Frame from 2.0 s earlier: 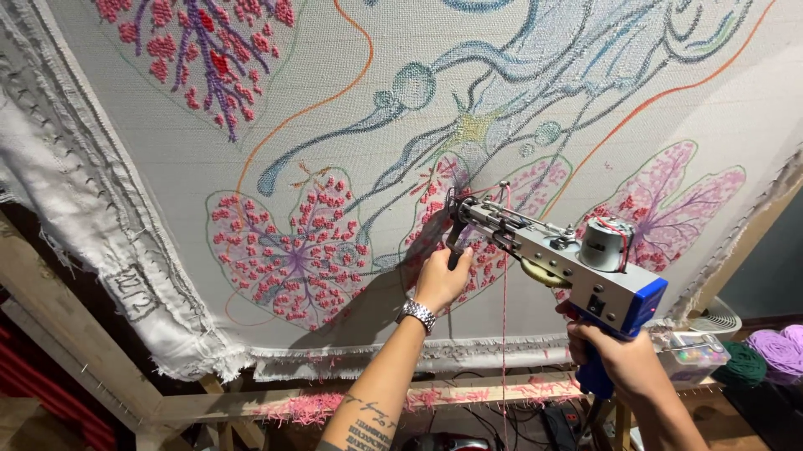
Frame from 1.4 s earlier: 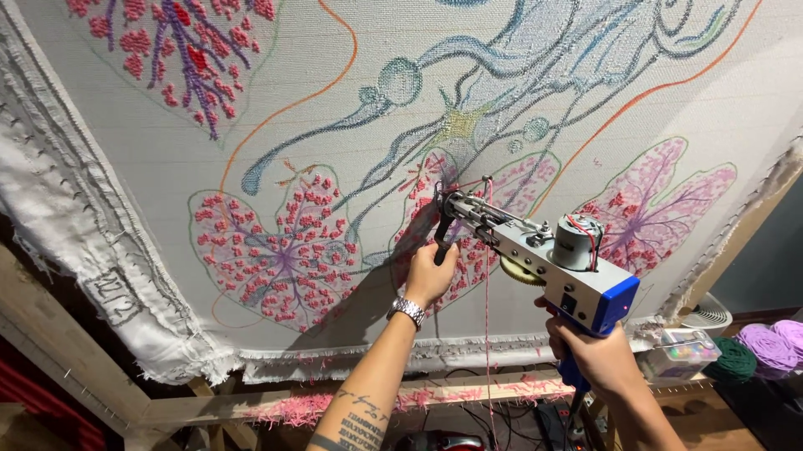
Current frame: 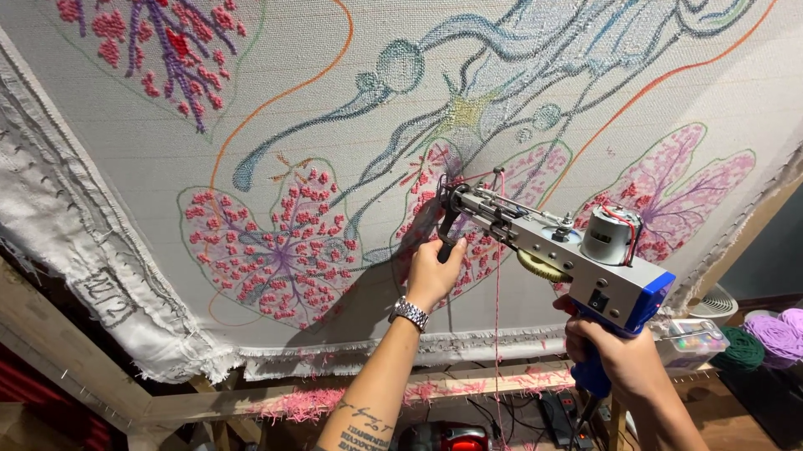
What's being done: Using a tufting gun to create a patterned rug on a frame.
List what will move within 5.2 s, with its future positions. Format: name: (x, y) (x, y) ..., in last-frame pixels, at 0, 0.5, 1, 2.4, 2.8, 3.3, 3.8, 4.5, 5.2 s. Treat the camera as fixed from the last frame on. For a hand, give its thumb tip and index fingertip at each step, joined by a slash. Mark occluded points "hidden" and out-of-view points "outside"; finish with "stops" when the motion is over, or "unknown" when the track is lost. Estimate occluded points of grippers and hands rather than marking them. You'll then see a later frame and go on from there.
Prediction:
silver and blue tufting gun: (572, 258) (570, 257) (571, 261) (656, 288) (649, 292) (645, 292) (642, 293) (620, 287) (567, 265)
pink yarn strand: (496, 301) (496, 301) (496, 301) (527, 319) (527, 326) (516, 332) (508, 334) (519, 332) (507, 310)
left hand: (464, 241)/(449, 261) (462, 239)/(450, 259) (462, 239)/(450, 259) (528, 285)/(537, 287) (525, 285)/(542, 286) (515, 298)/(522, 306) (510, 302)/(514, 308) (530, 282)/(521, 287) (499, 249)/(501, 256)
right hand: (578, 322)/(566, 312) (570, 319)/(558, 306) (569, 324)/(558, 315) (675, 366)/(668, 363) (671, 368)/(667, 368) (673, 375)/(648, 359) (672, 380)/(645, 362) (639, 367)/(614, 345) (575, 333)/(562, 322)

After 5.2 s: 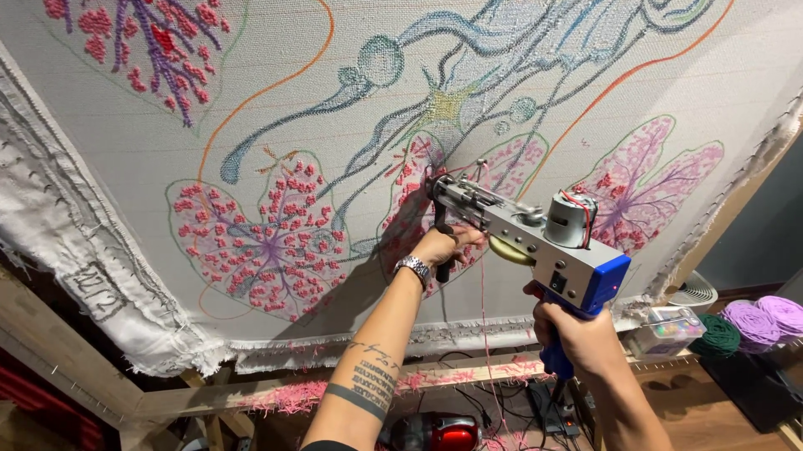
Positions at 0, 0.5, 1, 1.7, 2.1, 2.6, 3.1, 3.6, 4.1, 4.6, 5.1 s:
silver and blue tufting gun: (540, 244) (544, 241) (606, 269) (633, 278) (635, 280) (618, 282) (622, 285) (615, 296) (612, 300) (601, 294) (613, 286)
pink yarn strand: (483, 286) (482, 283) (505, 306) (550, 314) (550, 314) (550, 314) (534, 318) (507, 337) (478, 341) (509, 335) (508, 330)
left hand: (479, 232)/(482, 240) (476, 229)/(484, 229) (503, 267)/(518, 268) (462, 220)/(447, 216) (429, 204)/(426, 198) (489, 274)/(493, 249) (511, 284)/(524, 266) (506, 303)/(516, 309) (485, 320)/(480, 319) (500, 299)/(520, 297) (511, 282)/(521, 289)
right hand: (543, 304)/(533, 295) (547, 299)/(536, 284) (635, 344)/(626, 344) (642, 360)/(616, 331) (645, 359)/(629, 334) (635, 366)/(616, 347) (644, 368)/(621, 349) (649, 379)/(620, 350) (648, 382)/(625, 354) (647, 375)/(626, 364) (650, 364)/(624, 348)

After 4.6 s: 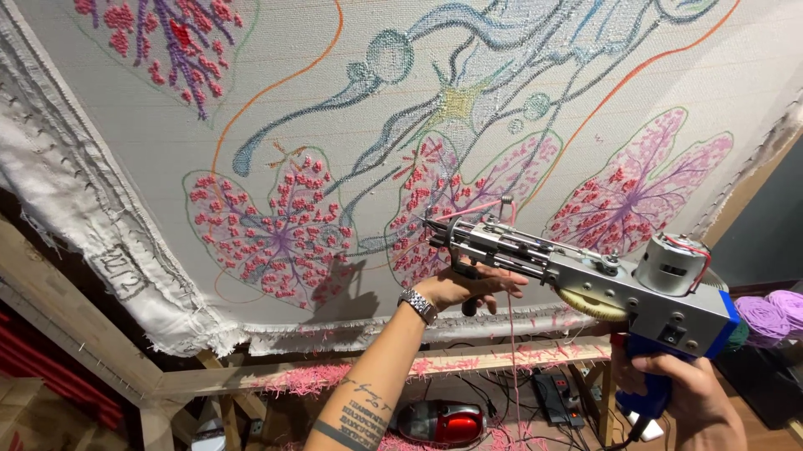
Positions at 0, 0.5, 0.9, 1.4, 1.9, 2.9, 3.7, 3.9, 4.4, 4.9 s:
silver and blue tufting gun: (606, 281) (618, 273) (616, 261) (593, 249) (563, 239) (544, 231) (625, 257) (630, 258) (630, 259) (630, 270)
pink yarn strand: (511, 316) (509, 311) (514, 304) (515, 293) (504, 279) (482, 267) (516, 283) (516, 285) (523, 284) (505, 299)
left hand: (504, 285)/(524, 283) (515, 268)/(526, 276) (505, 252)/(516, 250) (494, 247)/(499, 247) (478, 236)/(487, 230) (465, 220)/(480, 214) (512, 247)/(530, 251) (504, 257)/(518, 260) (511, 247)/(528, 248) (501, 268)/(511, 276)
right hand: (650, 362)/(631, 351) (653, 350)/(628, 334) (638, 341)/(626, 333) (611, 324)/(595, 306) (573, 307)/(564, 290) (544, 290)/(539, 279) (642, 336)/(630, 320) (645, 336)/(626, 313) (644, 341)/(635, 332) (649, 350)/(631, 323)

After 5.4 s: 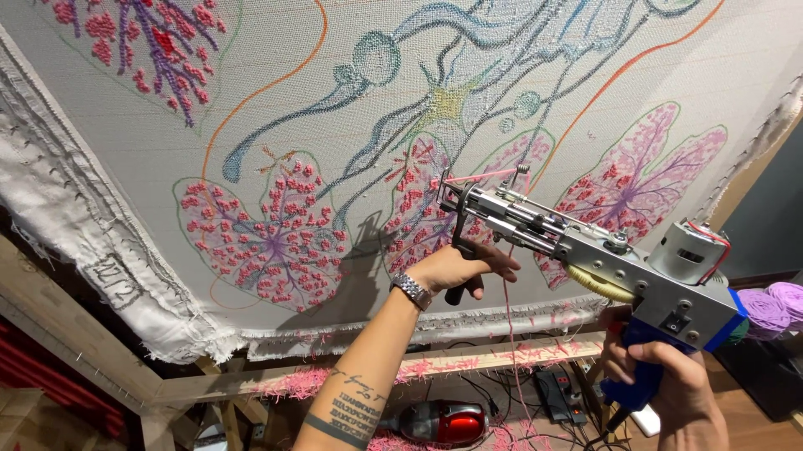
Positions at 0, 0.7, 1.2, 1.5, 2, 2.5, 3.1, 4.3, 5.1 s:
silver and blue tufting gun: (619, 269) (610, 258) (583, 249) (569, 243) (556, 241) (540, 232) (542, 224) (631, 270) (643, 276)
pink yarn strand: (507, 303) (509, 296) (502, 291) (508, 287) (509, 285) (503, 278) (502, 275) (552, 301) (552, 301)
left hand: (499, 265)/(515, 268) (496, 255)/(515, 256) (497, 238)/(505, 251) (488, 234)/(497, 242) (487, 228)/(491, 236) (477, 216)/(484, 225) (479, 205)/(488, 215) (484, 201)/(479, 209) (462, 209)/(453, 210)
right hand: (640, 348)/(623, 320) (628, 339)/(622, 331) (599, 324)/(585, 314) (578, 312)/(567, 297) (555, 313)/(541, 290) (531, 293)/(524, 277) (535, 282)/(526, 267) (640, 352)/(613, 327) (653, 359)/(626, 331)

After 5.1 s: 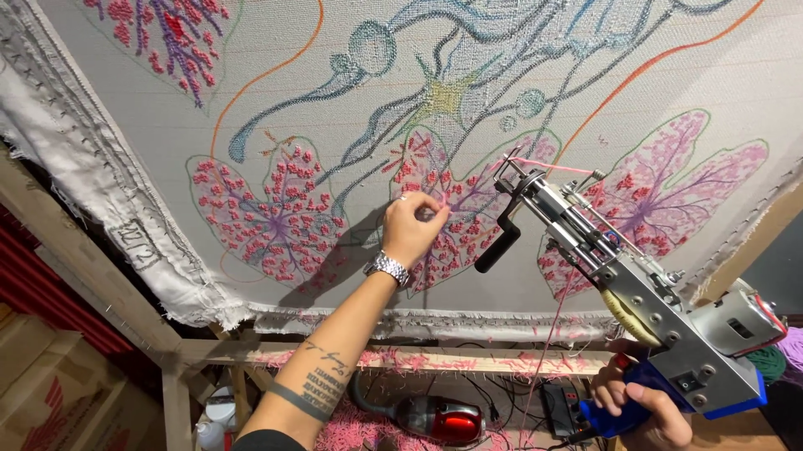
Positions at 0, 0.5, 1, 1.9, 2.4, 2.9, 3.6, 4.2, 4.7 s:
silver and blue tufting gun: (642, 298) (650, 304) (629, 300) (429, 354) (434, 355) (439, 355) (468, 342) (570, 288) (586, 275)
pink yarn strand: (557, 316) (557, 316) (557, 316) (557, 316) (557, 316) (557, 316) (557, 316) (557, 316) (483, 311)
left hand: (447, 209)/(439, 210) (445, 208)/(441, 211) (419, 270)/(420, 284) (366, 374)/(372, 378) unknown
right hand: (640, 390)/(617, 355) (641, 391)/(614, 355) (639, 392)/(609, 357) (447, 223)/(450, 227) (445, 219)/(457, 220) (468, 236)/(465, 234) (527, 389)/(525, 358) (596, 347)/(592, 351) (613, 334)/(599, 327)

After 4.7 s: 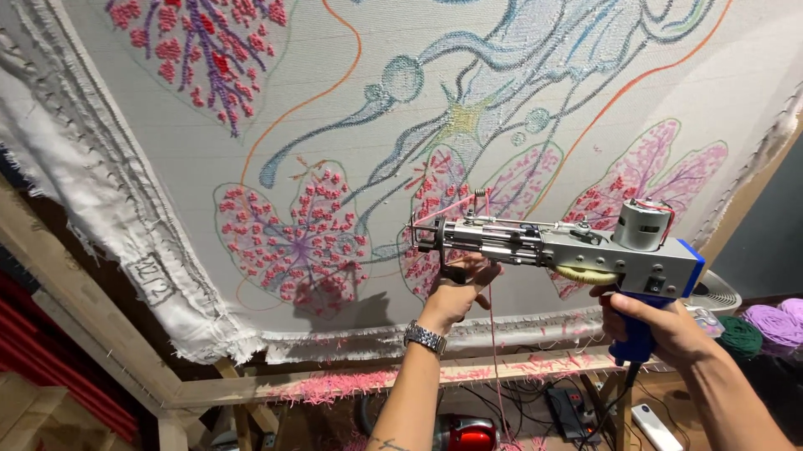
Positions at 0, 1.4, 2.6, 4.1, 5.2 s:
silver and blue tufting gun: (587, 257) (591, 235) (596, 227) (639, 236) (594, 223)
pink yarn strand: (492, 307) (514, 283) (524, 273) (530, 286) (513, 279)
left hand: (495, 268)/(490, 265) (497, 229)/(501, 239) (512, 229)/(528, 222) (527, 246)/(544, 253) (512, 225)/(520, 242)
right hand: (616, 303)/(602, 301) (605, 300)/(594, 288) (629, 296)/(623, 279) (672, 315)/(643, 293) (616, 293)/(595, 276)

